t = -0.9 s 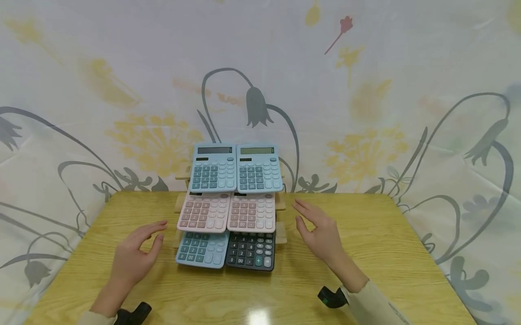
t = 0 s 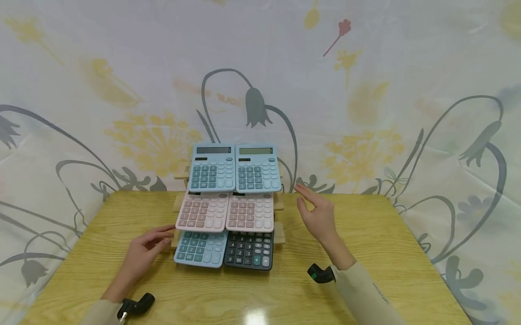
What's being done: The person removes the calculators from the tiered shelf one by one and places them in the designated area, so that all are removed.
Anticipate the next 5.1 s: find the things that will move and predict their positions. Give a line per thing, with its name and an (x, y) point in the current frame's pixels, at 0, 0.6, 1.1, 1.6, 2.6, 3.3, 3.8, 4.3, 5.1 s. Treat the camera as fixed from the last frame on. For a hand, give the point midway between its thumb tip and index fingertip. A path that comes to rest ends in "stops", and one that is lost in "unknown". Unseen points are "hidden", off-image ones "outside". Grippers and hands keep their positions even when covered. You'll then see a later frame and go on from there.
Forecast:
light blue calculator: (257, 168) (257, 168) (257, 168) (257, 168) (269, 165) (293, 170) (312, 174) (316, 182) (314, 195)
right hand: (298, 192) (285, 189) (281, 182) (280, 181) (291, 179) (315, 184) (332, 188) (337, 194) (335, 206)

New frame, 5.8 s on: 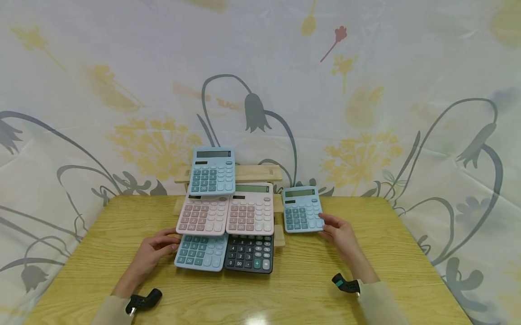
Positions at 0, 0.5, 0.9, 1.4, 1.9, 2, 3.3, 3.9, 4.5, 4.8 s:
right hand: (323, 219) (319, 222) (317, 223) (319, 225) (321, 225) (321, 224) (301, 192) (279, 186) (264, 184) (254, 185)

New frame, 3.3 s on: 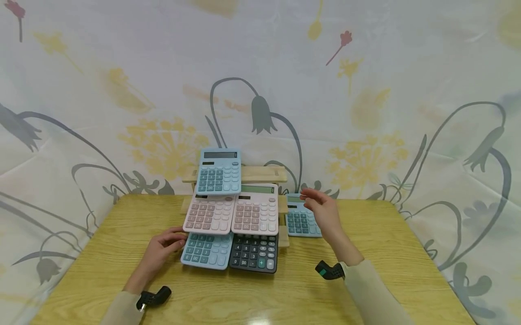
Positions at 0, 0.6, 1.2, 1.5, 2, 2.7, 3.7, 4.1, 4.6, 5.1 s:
right hand: (306, 194) (284, 187) (269, 185) (260, 186) (248, 184) (241, 181) (240, 182) (240, 182) (243, 182) (246, 184)

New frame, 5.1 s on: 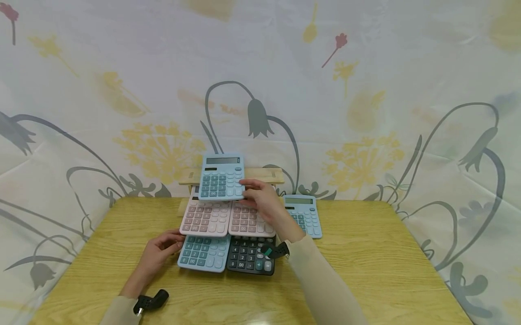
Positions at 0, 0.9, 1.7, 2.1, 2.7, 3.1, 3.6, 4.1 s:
light blue calculator: (222, 177) (229, 180) (235, 183) (240, 184) (249, 183) (258, 184) (276, 184) (286, 185)
right hand: (243, 186) (251, 190) (257, 193) (261, 195) (272, 195) (281, 195) (298, 196) (307, 199)

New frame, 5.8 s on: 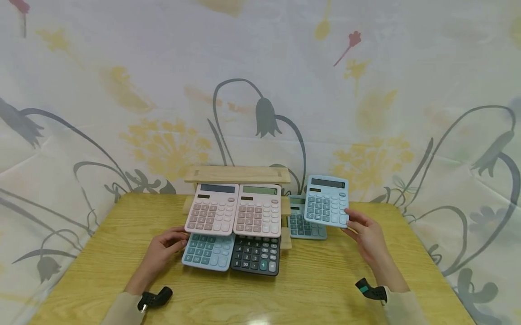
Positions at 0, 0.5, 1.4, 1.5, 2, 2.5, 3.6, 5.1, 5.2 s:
light blue calculator: (326, 200) (337, 208) (349, 216) (349, 217) (347, 220) (347, 220) (343, 220) (339, 220) (339, 220)
right hand: (346, 213) (357, 221) (369, 226) (369, 227) (367, 230) (367, 231) (365, 232) stops

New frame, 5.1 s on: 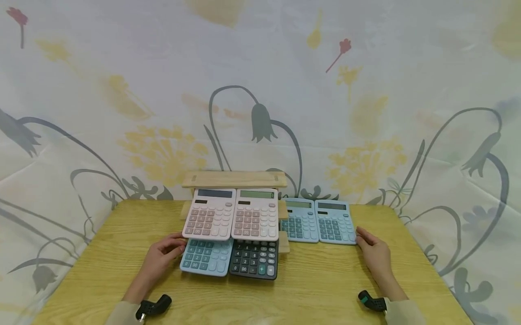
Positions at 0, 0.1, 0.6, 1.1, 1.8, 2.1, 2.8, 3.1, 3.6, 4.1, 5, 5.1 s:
right hand: (359, 230) (361, 230) (355, 221) (333, 222) (303, 230) (293, 230) (280, 231) (278, 230) (277, 228) stops

